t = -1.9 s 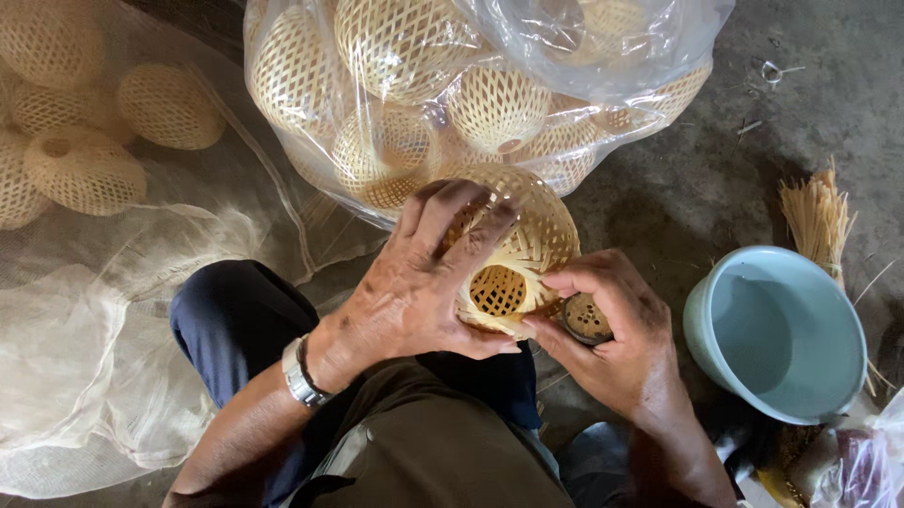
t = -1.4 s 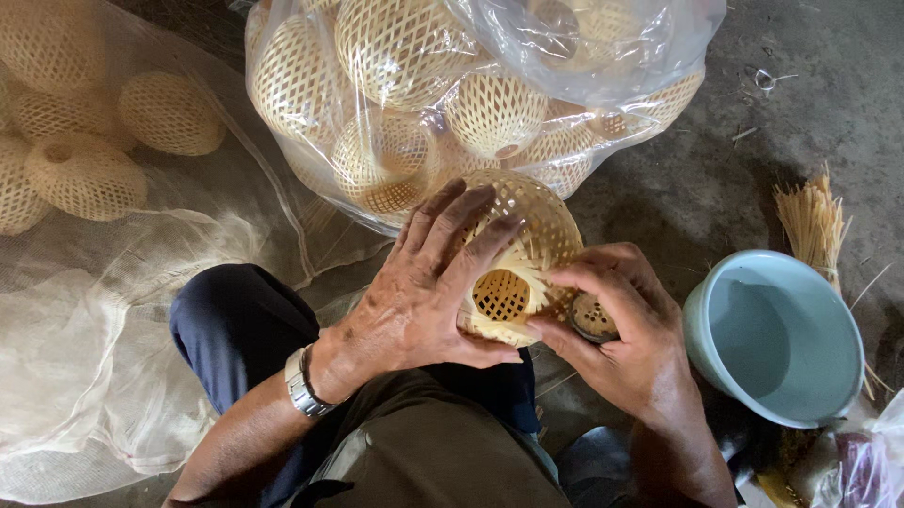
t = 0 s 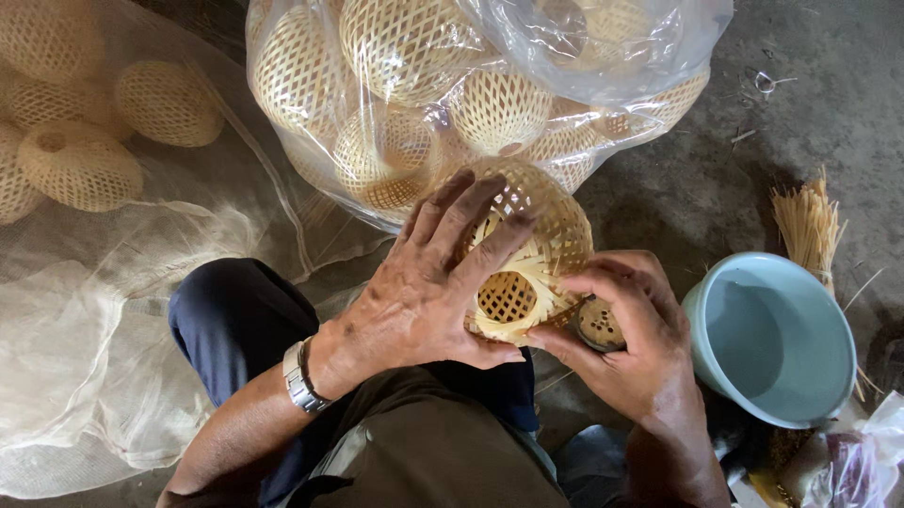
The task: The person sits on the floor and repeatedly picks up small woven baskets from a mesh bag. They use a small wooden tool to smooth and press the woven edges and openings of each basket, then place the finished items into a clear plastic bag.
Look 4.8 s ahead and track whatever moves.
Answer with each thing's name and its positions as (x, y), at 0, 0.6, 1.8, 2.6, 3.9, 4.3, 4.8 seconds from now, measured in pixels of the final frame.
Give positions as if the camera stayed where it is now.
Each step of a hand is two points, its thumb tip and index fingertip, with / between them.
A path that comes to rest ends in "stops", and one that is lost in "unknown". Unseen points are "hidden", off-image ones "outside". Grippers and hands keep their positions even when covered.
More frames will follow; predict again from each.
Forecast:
small round wooden tool: (602, 323) (607, 325) (627, 315) (587, 312) (591, 303) (598, 303) (591, 306)
left hand: (521, 353)/(528, 215) (513, 349)/(513, 207) (501, 348)/(512, 212) (510, 354)/(523, 218) (509, 340)/(506, 202) (517, 348)/(514, 209) (519, 340)/(518, 210)
right hand: (532, 335)/(570, 279) (538, 337)/(569, 283) (545, 327)/(578, 270) (524, 322)/(554, 272) (526, 317)/(557, 262) (526, 321)/(565, 257) (529, 319)/(565, 267)

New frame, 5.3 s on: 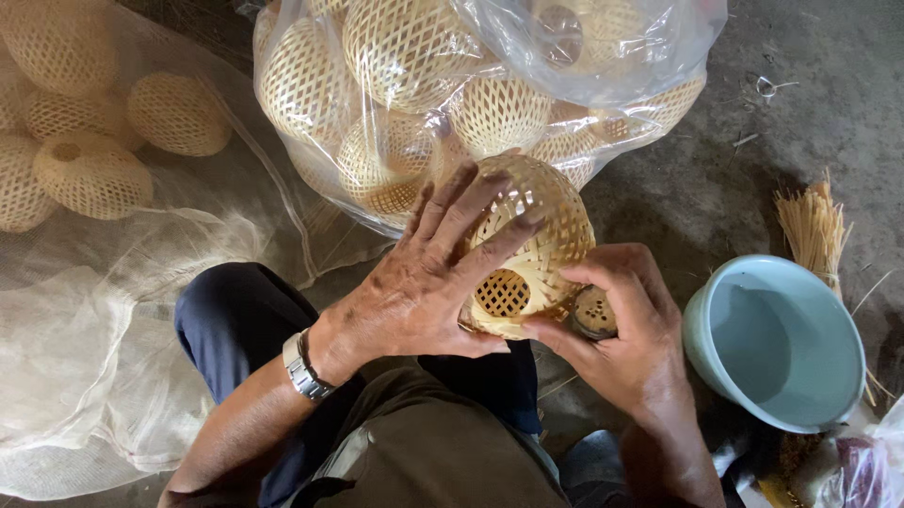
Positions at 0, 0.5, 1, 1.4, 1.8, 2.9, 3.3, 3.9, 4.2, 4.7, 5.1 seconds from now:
small round wooden tool: (597, 312) (587, 314) (581, 321) (590, 311) (585, 309) (596, 308) (598, 308) (587, 329) (589, 318) (590, 315) (600, 314)
left hand: (513, 358)/(530, 225) (523, 348)/(537, 217) (512, 351)/(531, 217) (504, 364)/(522, 206) (512, 346)/(515, 204) (527, 347)/(525, 210) (523, 345)/(522, 210) (510, 349)/(545, 223) (509, 366)/(539, 231) (519, 352)/(536, 224) (509, 360)/(532, 222)

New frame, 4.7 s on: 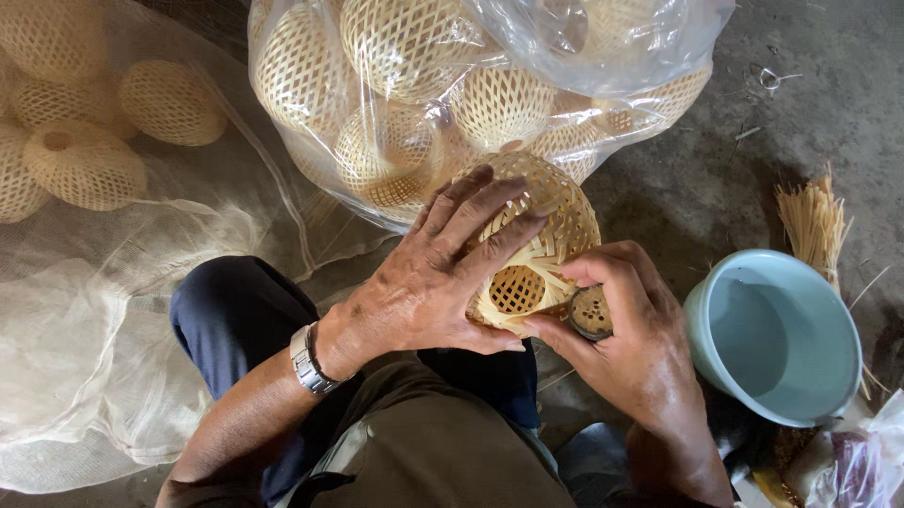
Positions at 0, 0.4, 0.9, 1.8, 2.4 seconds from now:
left hand: (521, 349)/(539, 219) (510, 357)/(536, 217) (533, 344)/(523, 197) (506, 368)/(527, 206) (517, 347)/(519, 198)

